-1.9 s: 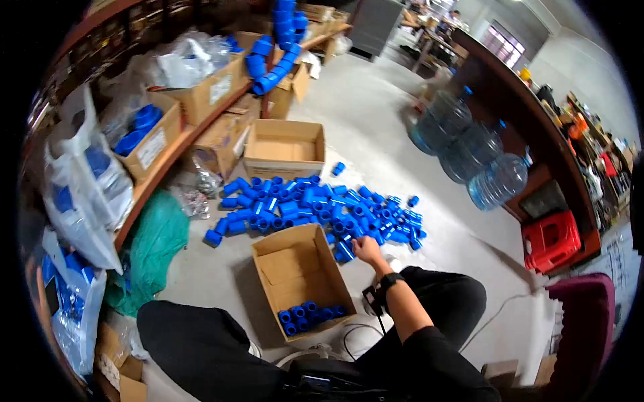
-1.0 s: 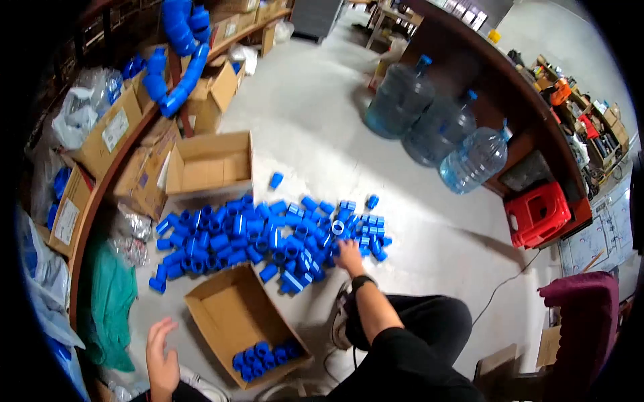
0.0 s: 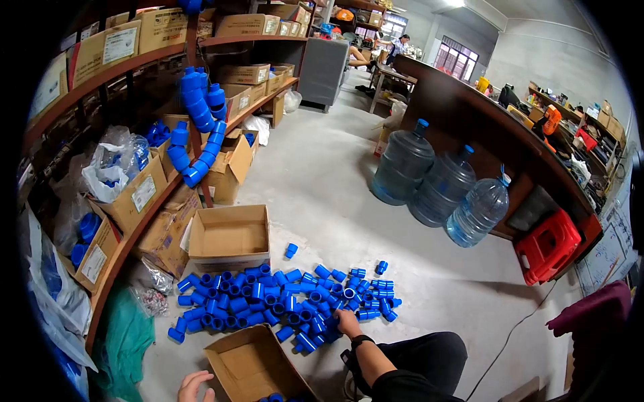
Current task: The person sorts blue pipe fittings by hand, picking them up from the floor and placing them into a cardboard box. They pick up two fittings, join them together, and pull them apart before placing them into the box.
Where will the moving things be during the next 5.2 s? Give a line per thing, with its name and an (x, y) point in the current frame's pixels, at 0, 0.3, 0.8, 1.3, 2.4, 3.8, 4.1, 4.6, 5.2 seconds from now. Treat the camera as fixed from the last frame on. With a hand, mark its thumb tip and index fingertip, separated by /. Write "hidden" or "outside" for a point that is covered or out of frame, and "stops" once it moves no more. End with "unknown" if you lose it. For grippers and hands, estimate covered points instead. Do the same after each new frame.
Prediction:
blue reducer pipe fitting: hidden hidden hidden (226, 380) outside outside outside outside outside
blue reducer pipe fitting: hidden hidden hidden (248, 379) outside (233, 394) (234, 389) (220, 390) (224, 391)
left hand: (209, 392)/(210, 378) (208, 394)/(206, 381) (204, 400)/(203, 382) outside/(198, 379) outside outside/(206, 380) outside/(218, 377) outside/(219, 378) outside/(168, 364)
right hand: (340, 322)/(335, 316) (340, 320)/(336, 318) (326, 288)/(323, 287) (262, 373)/(246, 375) outside/(263, 401) (243, 375)/(258, 367) (245, 373)/(258, 366) (238, 384)/(220, 367) (239, 387)/(242, 379)

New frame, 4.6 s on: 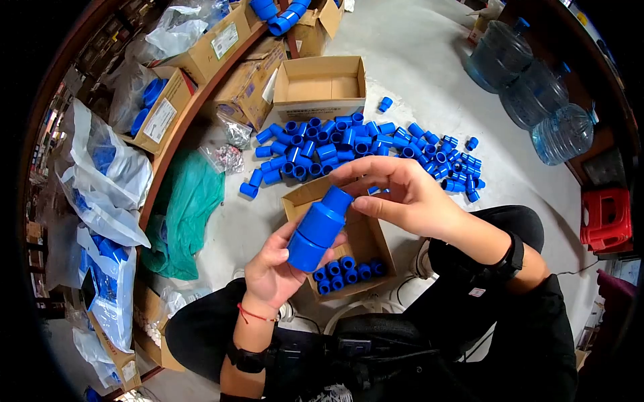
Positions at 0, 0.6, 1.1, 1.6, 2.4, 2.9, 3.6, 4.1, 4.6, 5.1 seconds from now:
blue reducer pipe fitting: (306, 252) (299, 242) (291, 259) (282, 238) (292, 239) (308, 231) (343, 232) (341, 249) stops
blue reducer pipe fitting: (326, 217) (330, 219) (329, 238) (323, 242) (328, 253) (334, 263) (347, 245) (332, 237) (337, 238) (338, 239)
left hand: (289, 252)/(318, 207) (308, 261)/(256, 181) (315, 295)/(235, 202) (279, 270)/(258, 209) (286, 258)/(280, 216) (295, 235)/(300, 218) (346, 271)/(340, 220) (315, 229)/(338, 230) (321, 230)/(337, 229) (323, 234)/(338, 229)
right hand: (358, 203)/(338, 176) (356, 211)/(358, 201) (358, 239)/(341, 217) (345, 261)/(346, 235) (348, 276)/(351, 250) (351, 300)/(340, 224) (344, 261)/(345, 198) (342, 232)/(346, 215) stops

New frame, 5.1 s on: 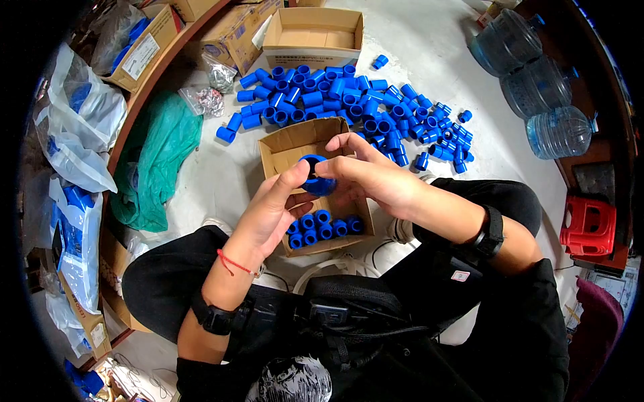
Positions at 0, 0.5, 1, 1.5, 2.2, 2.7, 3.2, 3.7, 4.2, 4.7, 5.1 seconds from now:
blue reducer pipe fitting: (316, 173) (316, 177) (313, 179) (317, 179) (312, 168) (310, 169) (312, 170) (313, 170) (312, 162) (325, 196) (327, 206)
left hand: (298, 162)/(316, 165) (297, 164)/(316, 168) (298, 166)/(318, 174) (299, 165)/(321, 174) (291, 155)/(312, 163) (289, 156)/(311, 160) (295, 162)/(312, 162) (295, 164)/(311, 159) (300, 155)/(315, 152) (325, 205)/(328, 193) (327, 208)/(324, 200)
right hand: (324, 165)/(329, 152) (324, 171)/(333, 156) (322, 173)/(336, 159) (321, 175)/(341, 162) (319, 159)/(325, 162) (320, 165)/(322, 157) (319, 167)/(323, 152) (321, 167)/(323, 152) (319, 157)/(324, 145) (330, 205)/(321, 199) (337, 212)/(340, 210)

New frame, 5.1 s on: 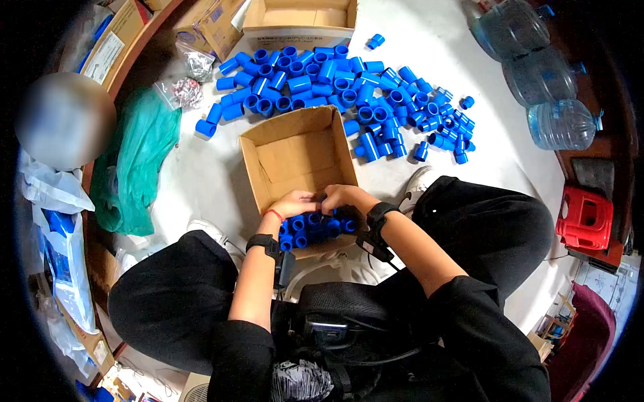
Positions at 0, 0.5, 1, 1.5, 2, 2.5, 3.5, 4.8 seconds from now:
blue reducer pipe fitting: (318, 204) (315, 214) (322, 214) (329, 214) stops
left hand: (318, 207)/(314, 196) (308, 206)/(307, 206) (313, 210)/(315, 209) (293, 195)/(294, 197) (282, 192)/(284, 181) stops
right hand: (330, 212)/(333, 208) (325, 215)/(329, 216) (310, 210)/(324, 210) (382, 156)/(386, 148) (393, 156)/(406, 149) (400, 151)/(399, 148) (397, 142)/(396, 141) (404, 146)/(407, 145)

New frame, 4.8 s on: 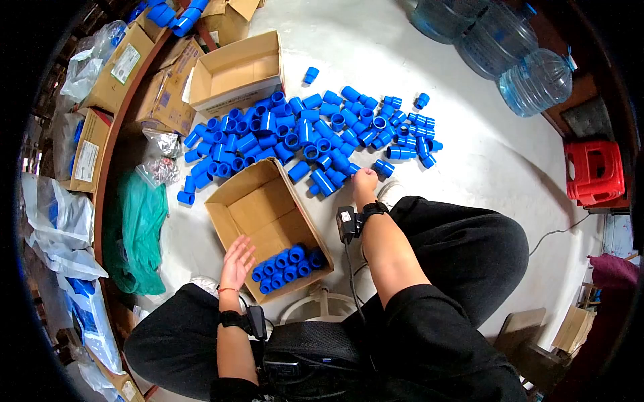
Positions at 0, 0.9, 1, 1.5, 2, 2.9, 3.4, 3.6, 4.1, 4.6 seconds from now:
nested pair of blue pipe fittings: (350, 169) (341, 164) (340, 163) (267, 110) (150, 285) (190, 281) (200, 259) (201, 256) (196, 258) (198, 263)
left hand: (241, 246)/(243, 236) (239, 246)/(242, 235) (238, 246)/(241, 235) (144, 213)/(154, 197) (112, 295)/(159, 258) (174, 272)/(214, 264) (196, 293)/(206, 255) (190, 282)/(203, 255) (164, 263)/(197, 262) (168, 268)/(200, 262)
right hand: (358, 170)/(361, 169) (346, 162)/(353, 168) (344, 162)/(354, 168) (282, 114)/(297, 114) (169, 279)/(179, 258) (191, 291)/(189, 254) (203, 236)/(211, 218) (216, 227)/(219, 214) (228, 243)/(196, 226) (219, 230)/(191, 223)

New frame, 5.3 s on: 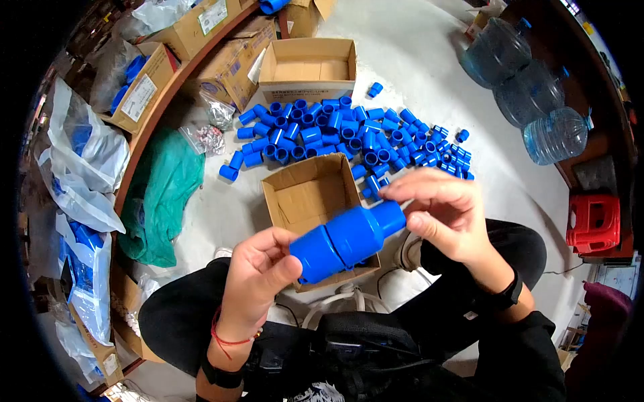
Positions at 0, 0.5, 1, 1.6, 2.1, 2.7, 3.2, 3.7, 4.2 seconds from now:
nested pair of blue pipe fittings: (344, 241) (335, 275) (336, 254) (338, 233) (340, 232) (356, 273) (366, 299) (346, 243) (344, 238)
left hand: (297, 262)/(306, 245) (286, 297)/(293, 273) (290, 272)/(298, 252) (300, 248)/(304, 231) (312, 272)/(290, 217) (313, 300)/(303, 290) (317, 331)/(314, 332) (313, 269)/(298, 220) (302, 244)/(303, 236)
right hand: (406, 221)/(395, 196) (403, 266)/(391, 234) (396, 234)/(386, 209) (392, 226)/(381, 197) (400, 241)/(396, 211) (419, 263)/(414, 233) (437, 279)/(435, 253) (404, 261)/(398, 227) (393, 235)/(383, 223)

